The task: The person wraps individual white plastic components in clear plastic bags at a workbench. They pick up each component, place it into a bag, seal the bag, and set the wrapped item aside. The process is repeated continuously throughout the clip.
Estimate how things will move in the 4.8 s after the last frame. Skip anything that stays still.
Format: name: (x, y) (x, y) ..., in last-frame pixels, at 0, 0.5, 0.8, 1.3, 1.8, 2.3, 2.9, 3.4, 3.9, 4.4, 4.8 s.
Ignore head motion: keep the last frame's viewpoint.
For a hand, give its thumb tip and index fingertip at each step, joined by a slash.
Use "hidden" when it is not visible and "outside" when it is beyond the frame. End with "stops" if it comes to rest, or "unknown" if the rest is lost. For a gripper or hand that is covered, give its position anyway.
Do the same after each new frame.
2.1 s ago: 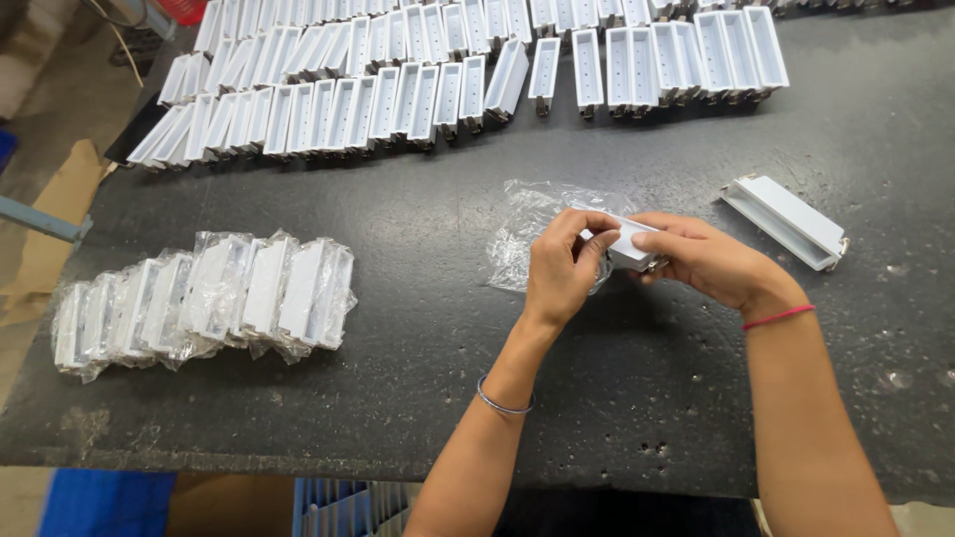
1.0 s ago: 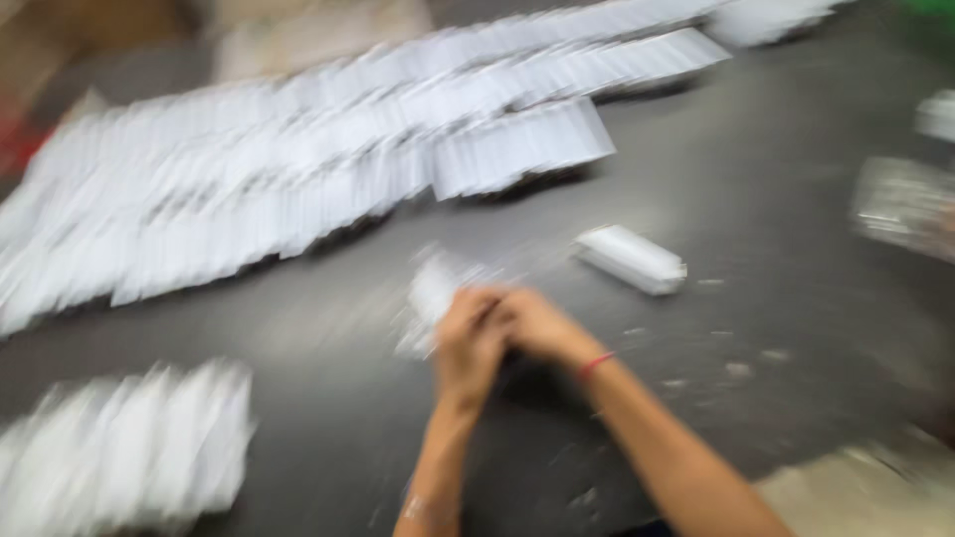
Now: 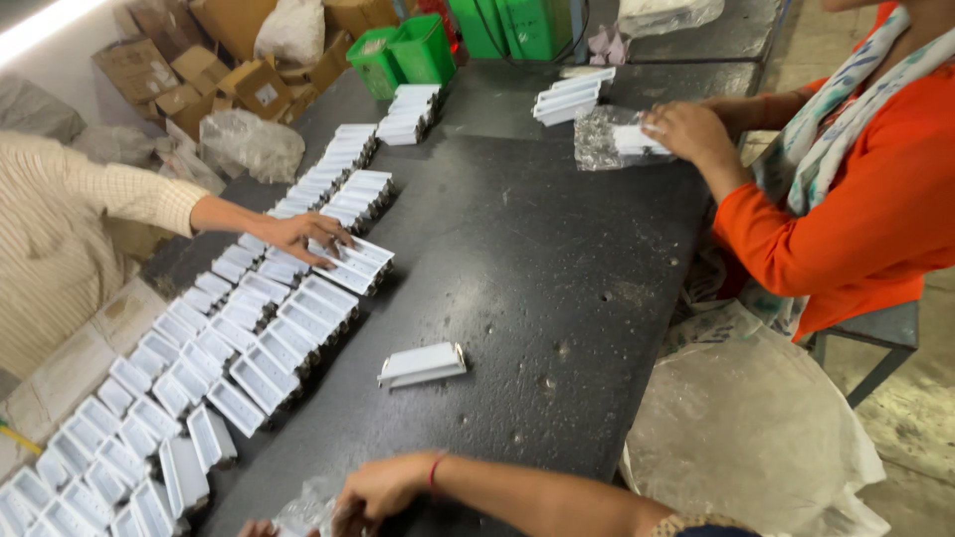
white plastic component: (313, 522) (402, 533) (391, 535) outside (346, 493) (339, 528) outside outside outside (342, 533) (341, 514)
clear plastic bag: (306, 510) (385, 515) (378, 515) (304, 531) (306, 495) (298, 531) (323, 530) (333, 529) (332, 528) (336, 521) (339, 506)
left hand: (318, 505)/(263, 490) (373, 527)/(357, 524) (361, 501)/(350, 499) (286, 530)/(282, 534) outside (282, 534)/(282, 529) (305, 520)/(287, 518) (321, 517)/(285, 508) (318, 517)/(289, 498) (333, 515)/(298, 508) (335, 514)/(310, 490)
right hand: (368, 530)/outside (382, 448)/(374, 440) (347, 429)/(344, 424) (335, 501)/(326, 497) (327, 462)/(326, 460) (321, 499)/(317, 487) (326, 514)/(316, 500) (330, 515)/(315, 504) (349, 508)/(330, 495) (342, 489)/(329, 483) (341, 470)/(334, 474)

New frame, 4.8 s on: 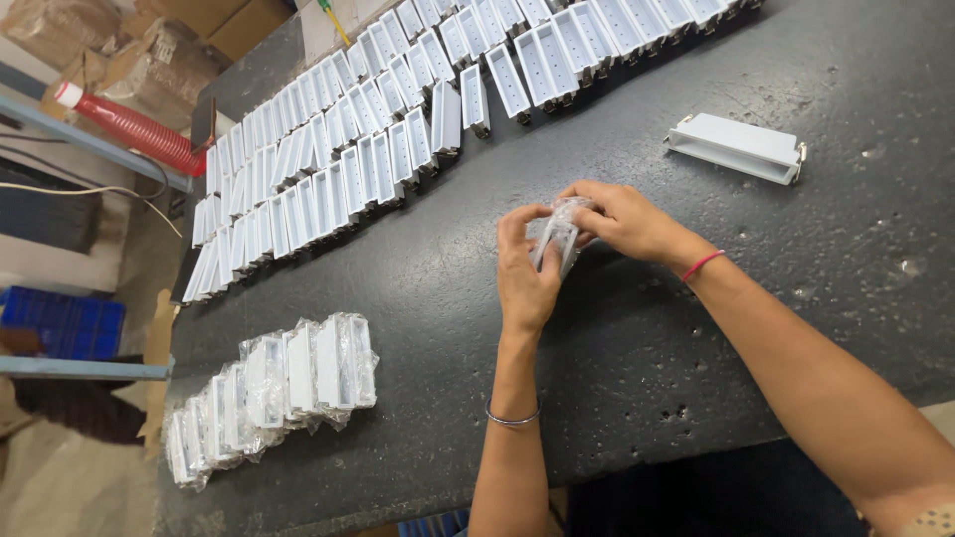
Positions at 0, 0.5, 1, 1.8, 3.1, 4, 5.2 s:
white plastic component: (555, 246) (557, 249) (572, 246) (572, 238) (390, 304) (347, 363) (347, 363)
clear plastic bag: (557, 239) (559, 240) (571, 241) (574, 235) (390, 305) (348, 363) (348, 363)
white plastic component: (736, 148) (736, 148) (736, 148) (736, 148) hidden (771, 147) (712, 173)
left hand: (554, 243)/(546, 211) (549, 245)/(558, 215) (554, 249)/(555, 221) (561, 236)/(561, 210) (361, 295)/(349, 252) (642, 243)/(605, 206) (528, 264)/(524, 247)
right hand: (571, 212)/(560, 210) (578, 210)/(567, 210) (578, 221)/(564, 220) (583, 211)/(575, 208) (653, 206)/(644, 194) (722, 137)/(738, 108) (701, 153)/(720, 130)

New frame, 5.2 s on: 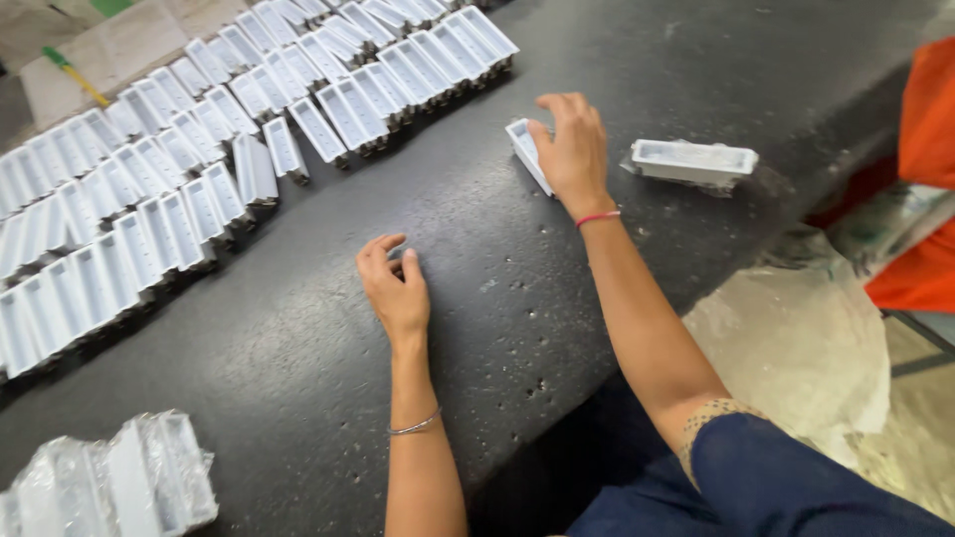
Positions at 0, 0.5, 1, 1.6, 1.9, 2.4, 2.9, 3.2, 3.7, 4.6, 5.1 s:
white plastic component: (537, 157) (539, 59) stops
clear plastic bag: hidden hidden hidden (758, 318) (752, 257) (399, 171) (389, 158) (412, 166) (406, 168) (420, 140) (432, 131)
left hand: (409, 253)/(401, 238) (410, 248)/(410, 235) (439, 229)/(446, 221) (437, 221)/(445, 209) (430, 222)/(431, 209) (373, 180)/(379, 180) (368, 159)/(361, 167) (408, 159)/(391, 158) (393, 175)/(372, 180) (386, 141)/(392, 134) (419, 141)/(381, 115)
right hand: (531, 129)/(539, 110) (650, 321)/(643, 333) (693, 372)/(693, 353) (746, 334)/(739, 328) (769, 254)/(734, 248) (407, 138)/(401, 134) (420, 119)/(422, 103) (409, 156)/(412, 139) (428, 125)/(434, 124) (442, 122)/(435, 115) (456, 99)/(454, 95)

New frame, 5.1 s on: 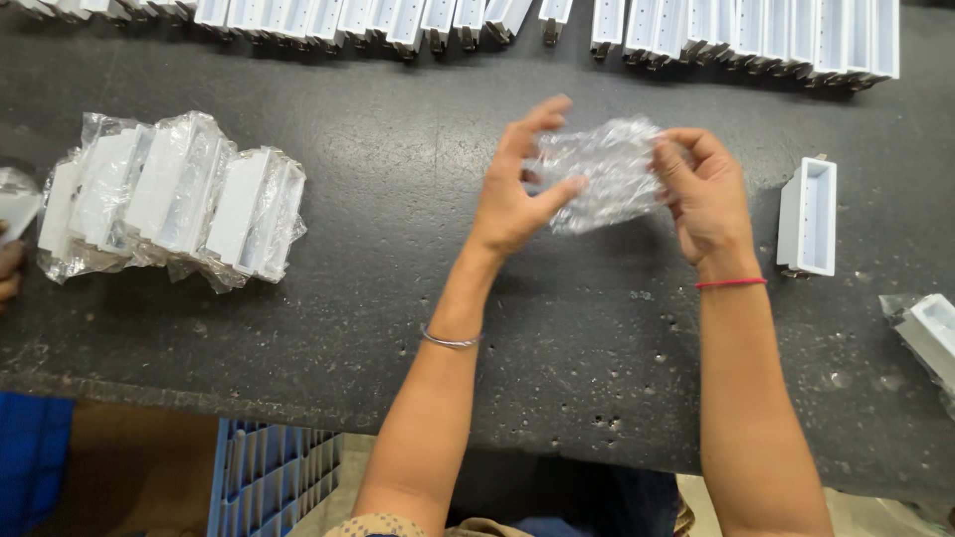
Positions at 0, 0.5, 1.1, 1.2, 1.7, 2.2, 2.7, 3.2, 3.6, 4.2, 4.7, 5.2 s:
white plastic component: (807, 216) (807, 216) (807, 216) (807, 216) (807, 216) (807, 216) (807, 216) (730, 207) (694, 192) (632, 222) (642, 191) (590, 187)
clear plastic bag: (600, 176) (552, 131) (612, 193) (619, 184) (600, 230) (520, 190) (550, 166) (526, 139) (519, 130) (505, 156) (532, 173) (548, 185)
left hand: (575, 176)/(559, 115) (541, 154)/(549, 110) (653, 255)/(675, 228) (657, 275)/(679, 255) (543, 157)/(531, 173) (442, 141)/(418, 142) (590, 221)/(558, 142) (515, 188)/(524, 166) (554, 184)/(544, 156) (541, 176)/(541, 162) (567, 182)/(565, 172) (584, 184)/(586, 172)
right hand: (661, 147)/(664, 139) (572, 197)/(564, 172) (566, 183)/(586, 137) (572, 180)/(601, 136) (536, 254)/(567, 152) (550, 259)/(590, 153) (702, 180)/(740, 146) (710, 207)/(746, 156) (696, 203)/(701, 185) (618, 219)/(606, 212) (612, 177)/(593, 198) (572, 195)/(548, 186)

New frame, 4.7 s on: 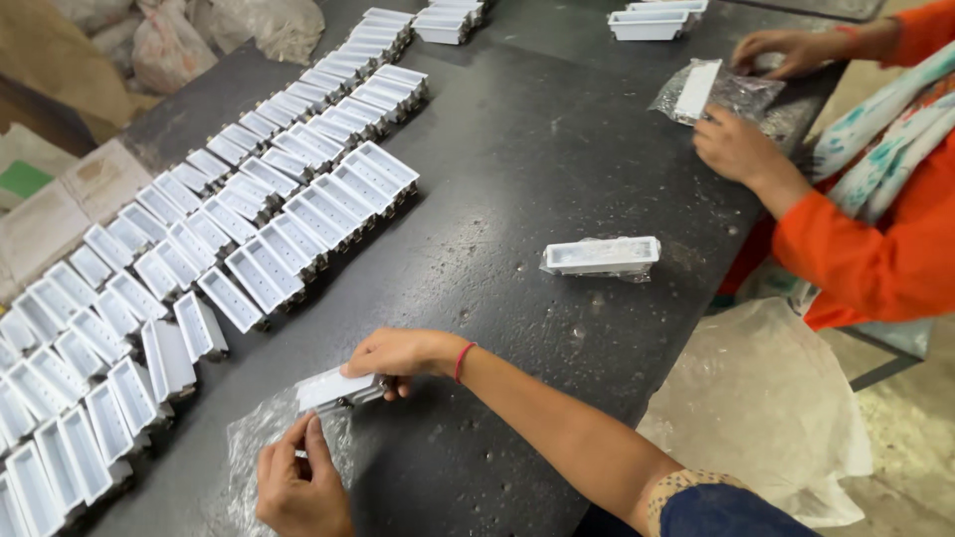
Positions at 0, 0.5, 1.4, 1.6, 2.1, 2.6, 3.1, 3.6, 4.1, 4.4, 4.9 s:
white plastic component: (342, 388) (316, 419) (243, 439) (235, 444) (279, 521) (305, 501) (223, 480) (237, 444) (264, 500) (281, 506) (319, 503)
clear plastic bag: (284, 447) (301, 442) (249, 434) (274, 414) (349, 464) (366, 459) (270, 429) (270, 397) (287, 443) (316, 445) (339, 443)
left hand: (313, 423)/(304, 419) (321, 413)/(314, 406) (314, 388)/(301, 373) (303, 392)/(287, 375) (339, 436)/(256, 412) (359, 431)/(346, 416) (245, 435)/(246, 435) (273, 456)/(240, 421) (245, 449)/(239, 452) (294, 443)/(273, 429) (320, 448)/(289, 429)
right hand: (346, 376)/(359, 393) (337, 415)/(323, 424) (397, 387)/(363, 371) (355, 398)/(338, 391) (375, 431)/(358, 427) (326, 403)/(318, 396) (308, 404)/(296, 389) (316, 373)/(308, 364) (323, 428)/(312, 415) (335, 434)/(319, 420) (357, 443)/(331, 432)

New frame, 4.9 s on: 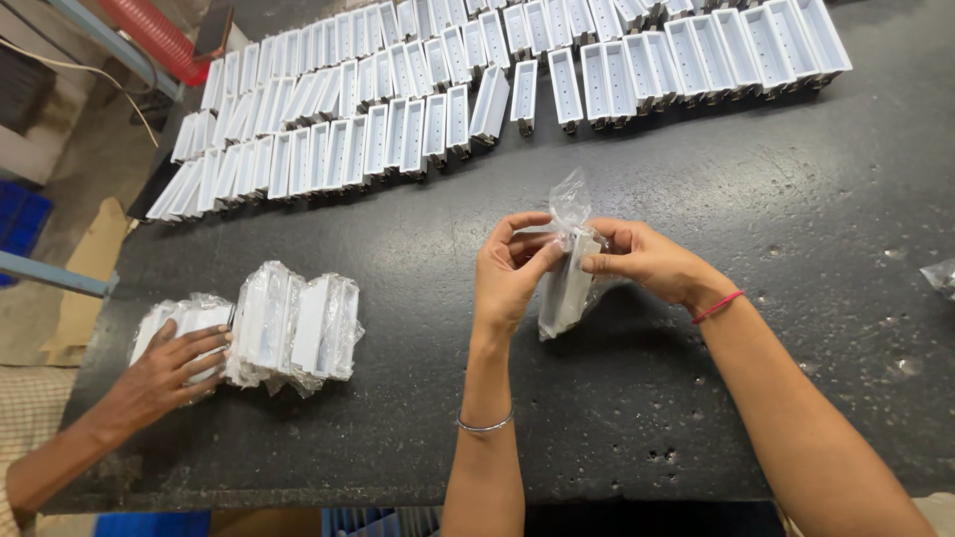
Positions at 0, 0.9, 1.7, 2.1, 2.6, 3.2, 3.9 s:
white plastic component: (570, 280) (606, 300) (616, 297) (627, 292) (629, 279) (620, 273) (620, 279)
clear plastic bag: (570, 257) (593, 273) (595, 270) (603, 264) (608, 258) (599, 259) (597, 269)
left hand: (561, 249)/(547, 219) (597, 261)/(578, 235) (606, 260)/(594, 241) (606, 262)/(593, 236) (605, 269)/(609, 234) (591, 262)/(602, 231) (596, 268)/(604, 240)
right hand: (584, 267)/(564, 245) (609, 237)/(607, 210) (620, 251)/(602, 234) (613, 248)/(601, 239) (614, 236)/(598, 244) (615, 234)/(598, 244) (616, 244)/(595, 246)

